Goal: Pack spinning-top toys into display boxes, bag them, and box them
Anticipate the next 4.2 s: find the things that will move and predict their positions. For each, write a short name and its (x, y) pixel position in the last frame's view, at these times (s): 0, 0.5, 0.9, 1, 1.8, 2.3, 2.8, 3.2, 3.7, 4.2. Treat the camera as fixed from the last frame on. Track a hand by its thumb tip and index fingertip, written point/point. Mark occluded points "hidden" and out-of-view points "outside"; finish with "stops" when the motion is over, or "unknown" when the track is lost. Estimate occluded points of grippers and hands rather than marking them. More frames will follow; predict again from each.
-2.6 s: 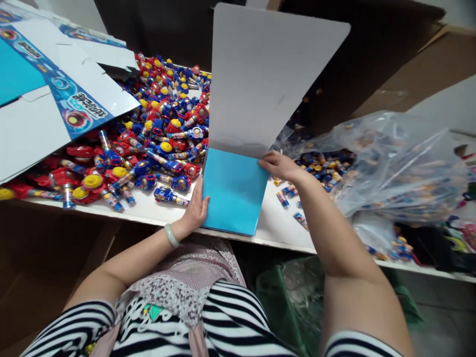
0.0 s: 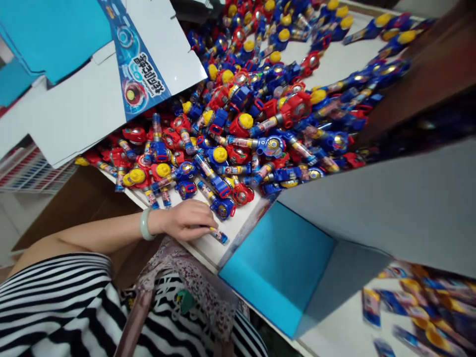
red spinning-top toy: (242, 193) (242, 193) (245, 192) (244, 193) (308, 232) (295, 231) (282, 237) (270, 243) stops
red spinning-top toy: (239, 154) (239, 154) (239, 154) (239, 154) (239, 154) (224, 141) (263, 234) (277, 258) (294, 258) (270, 248)
left hand: (209, 229)/(220, 231) (231, 196)/(236, 192) (239, 188)/(245, 185) (236, 190)/(246, 183) (222, 141)/(222, 139) (206, 148)/(208, 139) (238, 250)/(244, 235) (243, 255)/(249, 246) (126, 168)/(123, 161) (155, 196)/(134, 171)

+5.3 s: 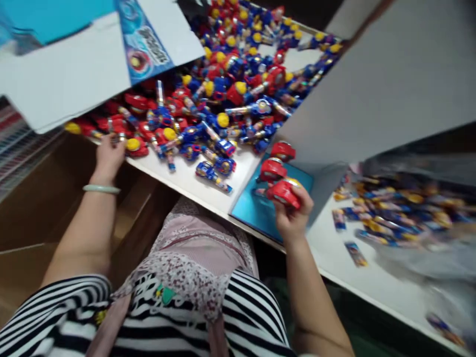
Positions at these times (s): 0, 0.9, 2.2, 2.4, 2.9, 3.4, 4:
red spinning-top toy: (285, 193) hidden (268, 190) stops
red spinning-top toy: (118, 129) (257, 188) (259, 215) stops
blue spinning-top toy: (207, 172) (207, 172) (210, 173) (202, 170) (386, 163) (315, 169) (307, 167)
blue spinning-top toy: (225, 148) (225, 148) (225, 148) (225, 148) (225, 148) (227, 155) (360, 190)
blue spinning-top toy: (225, 166) (225, 166) (225, 166) (225, 166) (225, 166) (232, 167) (243, 169)
left hand: (126, 142)/(122, 136) (230, 203)/(236, 187) (205, 175)/(211, 162) (202, 172)/(207, 162) (222, 158)/(220, 152) (217, 163)/(217, 153) (248, 160)/(254, 148)
right hand: (273, 199)/(291, 183) (242, 207)/(277, 178) (267, 223)/(281, 200) (280, 204)/(283, 184) (332, 164)/(384, 131) (304, 175)/(314, 154) (330, 191)/(365, 168)

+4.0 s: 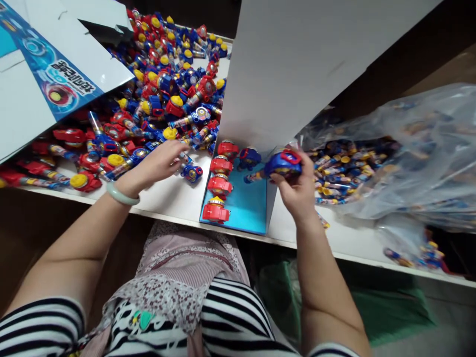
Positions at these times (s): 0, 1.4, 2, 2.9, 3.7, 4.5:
blue spinning-top toy: (284, 164) (250, 175) (250, 175) (244, 175) (245, 171) (247, 170)
blue spinning-top toy: (192, 173) (280, 158) (286, 159) (271, 164) (270, 159) (270, 159)
blue spinning-top toy: hidden hidden hidden hidden (330, 182) (274, 182)
left hand: (195, 163)/(197, 151) (204, 137)/(198, 133) (194, 141)/(193, 136) (251, 177)/(252, 169) stops
right hand: (264, 171)/(281, 144) (270, 167)/(276, 149) (275, 167)/(277, 149) (275, 165)/(280, 150) (314, 191)/(342, 164) (272, 189)/(270, 172)

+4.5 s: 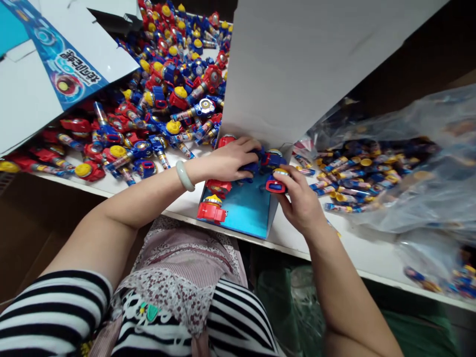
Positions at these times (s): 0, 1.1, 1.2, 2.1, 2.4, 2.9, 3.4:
blue spinning-top toy: (277, 183) (273, 174) stops
blue spinning-top toy: hidden hidden hidden (300, 165) (259, 188) (254, 193) (241, 185)
blue spinning-top toy: (173, 129) (173, 129) (173, 129) (173, 129) (173, 129) (173, 129) (172, 139)
left hand: (251, 174)/(257, 166) (186, 138)/(190, 138) (180, 144)/(184, 141) (199, 170)/(210, 157) (171, 169)/(170, 160) (172, 173)/(174, 170) (149, 189)/(158, 186)
right hand: (274, 191)/(271, 171) (272, 188)/(278, 168) (274, 191)/(275, 173) (273, 180)/(329, 141) (254, 200)/(261, 180) (242, 201)/(240, 180) (224, 190)/(230, 159)

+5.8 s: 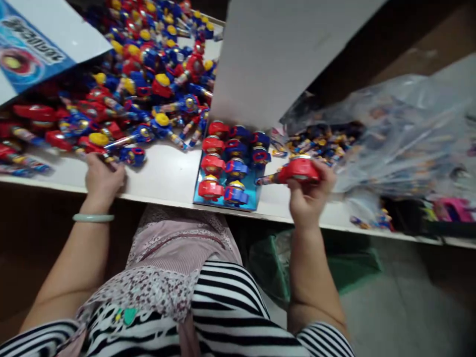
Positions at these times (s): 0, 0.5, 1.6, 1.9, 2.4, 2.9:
blue display box with lid: (231, 174) (231, 174) (231, 174) (231, 174) (240, 172) (241, 168)
red spinning-top toy: (301, 171) (263, 178) (265, 178) (265, 178) (265, 178) hidden
red spinning-top toy: (61, 141) (103, 116) (268, 205) (270, 201) stops
left hand: (124, 163)/(102, 155) (116, 147)/(124, 148) (231, 201)/(239, 189) (216, 181)/(223, 167) (242, 16)/(237, 79) (221, 150)/(220, 126)
right hand: (286, 180)/(310, 160) (261, 186)/(259, 170) (260, 209)/(256, 197) (266, 211)/(265, 193) (381, 59)/(305, 103) (284, 165)/(284, 138)

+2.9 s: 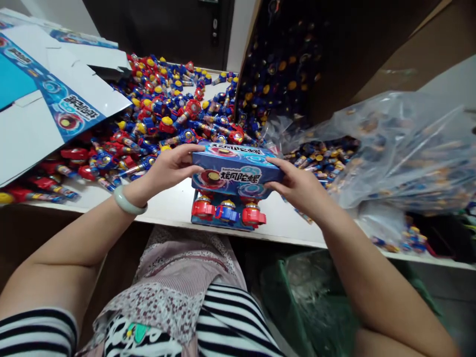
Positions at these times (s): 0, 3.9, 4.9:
blue display box with lid: (231, 188) hidden (223, 199)
clear plastic bag: (277, 134) (284, 137) (371, 105)
right hand: (264, 183)/(262, 160) (282, 151)/(284, 151) unknown

